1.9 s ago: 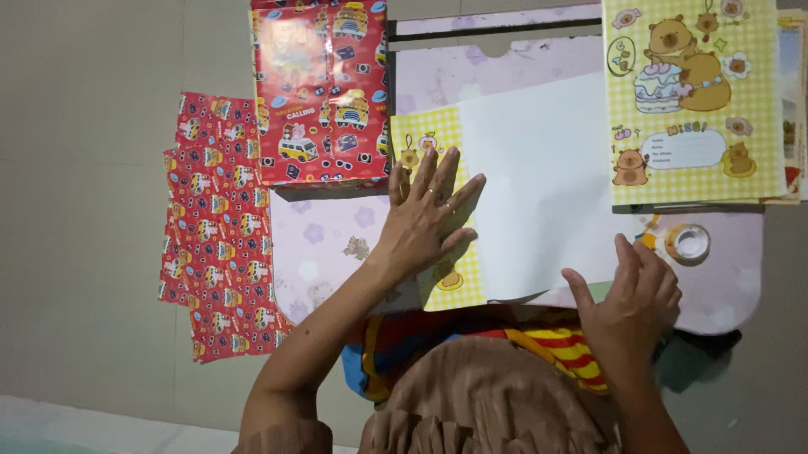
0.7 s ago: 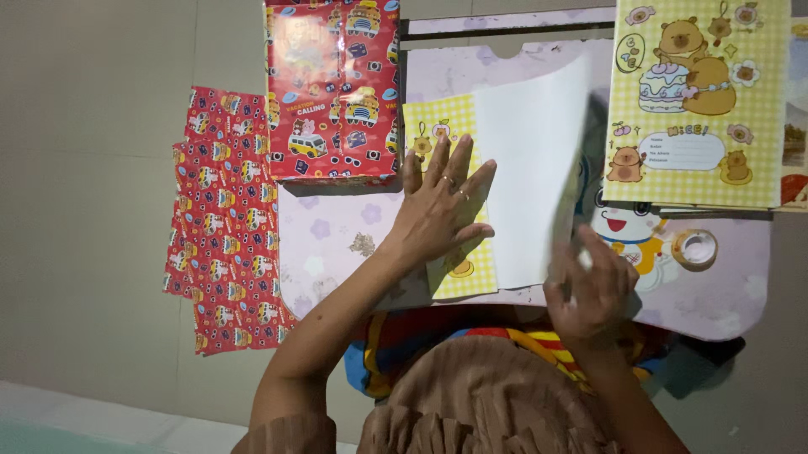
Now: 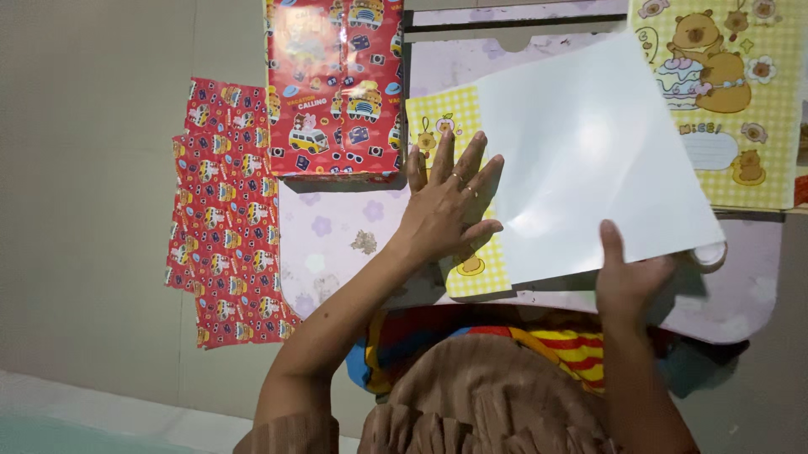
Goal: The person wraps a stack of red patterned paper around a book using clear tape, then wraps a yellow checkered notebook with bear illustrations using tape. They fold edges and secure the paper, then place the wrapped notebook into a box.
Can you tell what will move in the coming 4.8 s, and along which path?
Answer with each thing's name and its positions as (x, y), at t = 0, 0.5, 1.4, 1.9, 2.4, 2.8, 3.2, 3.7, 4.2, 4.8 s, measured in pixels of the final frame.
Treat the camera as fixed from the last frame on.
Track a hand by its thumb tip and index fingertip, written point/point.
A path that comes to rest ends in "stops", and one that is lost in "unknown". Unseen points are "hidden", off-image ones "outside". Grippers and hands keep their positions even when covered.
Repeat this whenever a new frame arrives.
yellow checkered cover sheet: (555, 170) (511, 173) (496, 178) (502, 177) stops
left hand: (499, 230)/(497, 159) (504, 227)/(486, 148) (510, 217)/(502, 151) (509, 215)/(513, 149) (511, 214)/(509, 146) stops
right hand: (605, 221)/(645, 209) (595, 255)/(563, 213) (513, 291)/(523, 236) (526, 252)/(538, 219) (525, 256)/(538, 220) (524, 253)/(536, 218) (521, 256)/(535, 219) (549, 209)/(553, 179) (573, 97)/(577, 89) (568, 180)/(591, 146)

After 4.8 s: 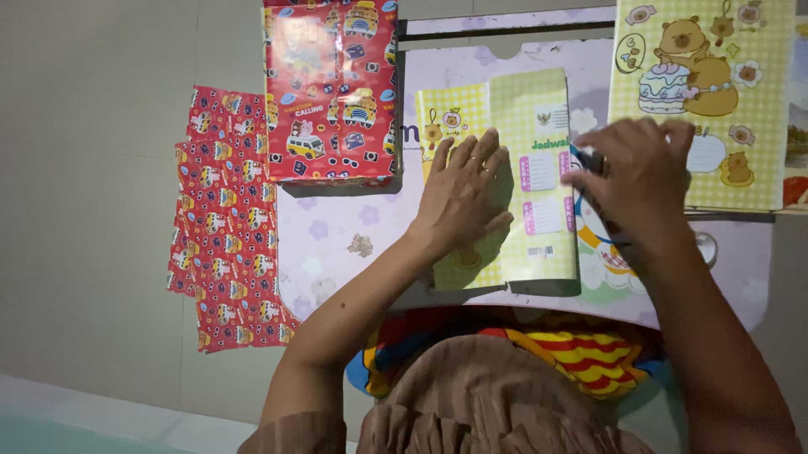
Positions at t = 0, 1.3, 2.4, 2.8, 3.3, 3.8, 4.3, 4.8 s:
left hand: (507, 219)/(500, 148) (510, 215)/(498, 145) (425, 134)/(431, 107) (431, 144)/(425, 106) (415, 122)/(419, 123) (427, 154)/(424, 109) (450, 262)/(434, 179) (456, 187)/(428, 123)
right hand: (560, 183)/(581, 150) (521, 187)/(524, 163) (494, 148)/(485, 110) (481, 159)/(487, 113) stops

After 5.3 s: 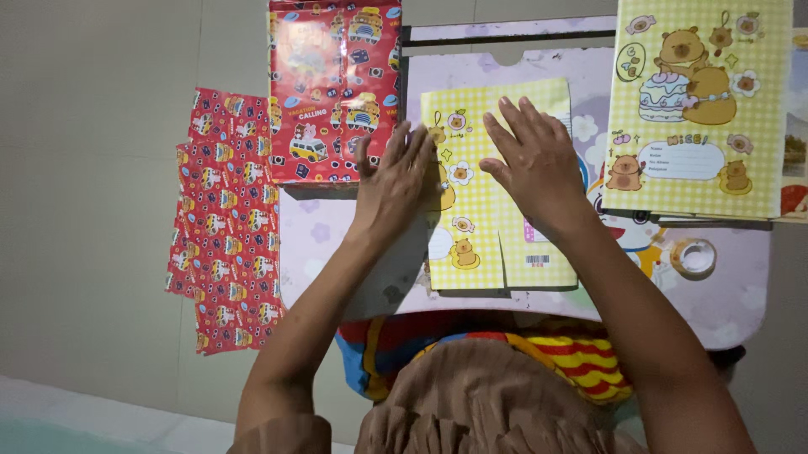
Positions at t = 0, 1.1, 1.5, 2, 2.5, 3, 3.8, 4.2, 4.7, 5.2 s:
yellow checkered cover sheet: (499, 187) (496, 179) (524, 183) (532, 200) (525, 201) stops
roll of clear tape: (693, 257) (693, 257) (693, 257) (705, 257) (515, 180) (509, 174) (513, 171) (512, 173) (507, 170) (495, 163)
left hand: (423, 178)/(424, 137) (474, 228)/(496, 174) (516, 239)/(520, 178) (505, 225)/(526, 192) (491, 191)/(489, 157) (496, 169)/(490, 167) (466, 137)/(458, 143) (452, 138)/(448, 134) stops
right hand: (482, 165)/(490, 117) (501, 212)/(505, 185) (571, 258)/(578, 233) (675, 259)/(699, 263) (523, 191)/(522, 192) (506, 183)/(509, 185) (496, 164)/(515, 182) (488, 164)/(509, 176) (480, 162)/(505, 178) (486, 172)/(491, 152)

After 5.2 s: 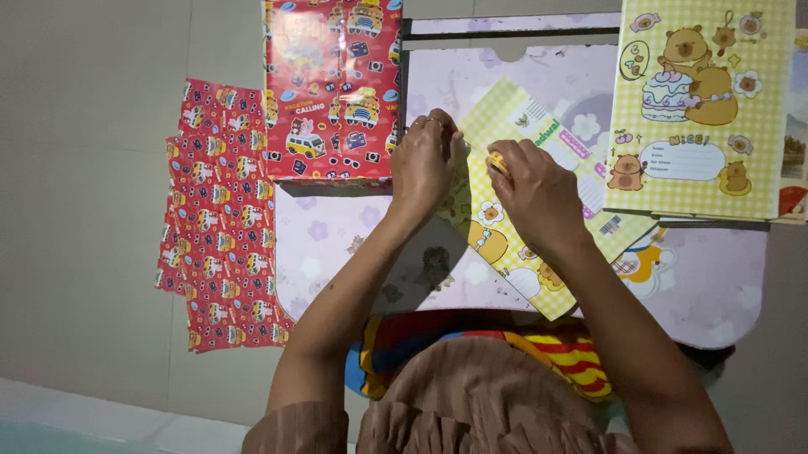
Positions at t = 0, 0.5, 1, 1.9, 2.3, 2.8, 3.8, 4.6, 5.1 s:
roll of clear tape: (499, 163) (499, 165) (499, 164) (532, 184) (541, 200) (524, 199) (583, 234) (568, 232) (564, 229)
left hand: (460, 133)/(446, 131) (462, 130)/(448, 133) (455, 128)/(444, 118) (484, 181)/(469, 144) (484, 182)/(466, 140) (485, 187)/(466, 140) (499, 228)/(511, 181) (532, 247)/(519, 184) (539, 254)/(539, 201)
right hand: (489, 171)/(494, 151) (492, 177)/(489, 147) (490, 173)/(494, 146) (505, 179)/(529, 198) (517, 190)/(539, 202) (512, 193)/(533, 197) (551, 220)/(574, 236) (548, 226)/(567, 230) (544, 225)/(570, 233)

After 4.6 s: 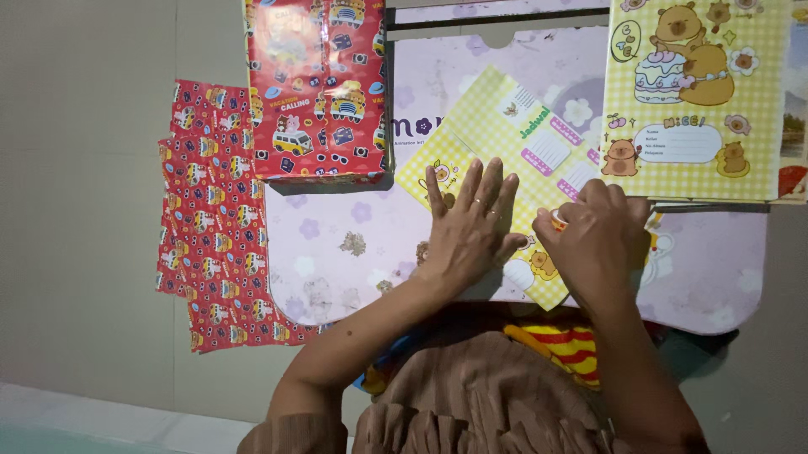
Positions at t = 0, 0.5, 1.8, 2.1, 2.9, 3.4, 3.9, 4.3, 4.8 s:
roll of clear tape: (559, 222) (555, 220) (607, 254) (602, 252) (629, 266) (625, 260) (625, 267) (623, 267) (651, 270)
left hand: (525, 239)/(510, 175) (533, 245)/(530, 191) (537, 251)/(534, 196) (539, 250)/(556, 210) (564, 273)/(584, 233) (562, 283)/(583, 238) (570, 294)/(595, 249) (579, 285)/(600, 247) (582, 300)/(599, 248)
right hand: (540, 217)/(560, 220) (537, 216)/(563, 223) (582, 252)/(611, 252) (581, 248)/(606, 250) (602, 261)/(628, 263) (609, 259)/(631, 255) (606, 259)/(623, 254) (604, 255)/(615, 248) (626, 254)/(636, 249)

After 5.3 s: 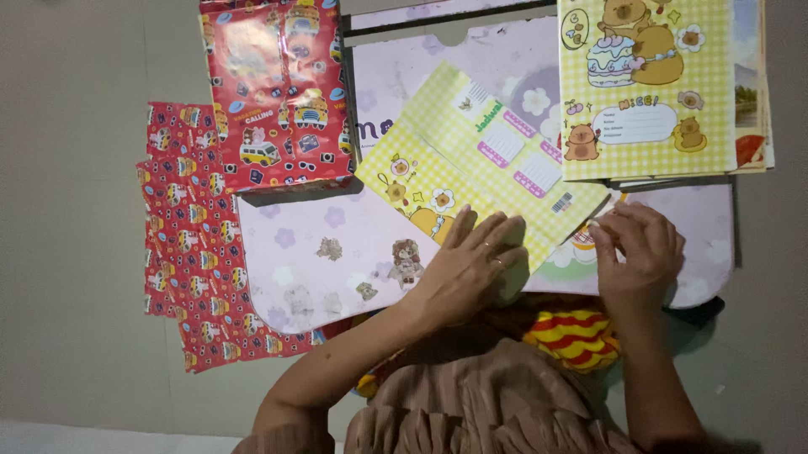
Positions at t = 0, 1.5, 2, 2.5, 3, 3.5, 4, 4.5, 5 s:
yellow checkered cover sheet: (482, 175) (465, 183) (467, 180) (457, 181) (458, 182) (458, 181) (456, 182) (461, 148) (457, 149)
left hand: (502, 294)/(522, 248) (452, 181)/(407, 120) (479, 175)/(451, 113) (499, 165)/(490, 98) (497, 163)/(486, 98) (496, 174)/(492, 128) (476, 233)/(469, 182) (482, 265)/(482, 225) (500, 302)/(492, 251)
right hand: (594, 231)/(606, 224) (478, 213)/(494, 157) (474, 169)/(488, 120) (490, 149)/(511, 98) (485, 146)/(514, 90) (510, 180)/(506, 163) (513, 222)/(509, 206) (505, 230)/(507, 205) (507, 216)/(521, 175)

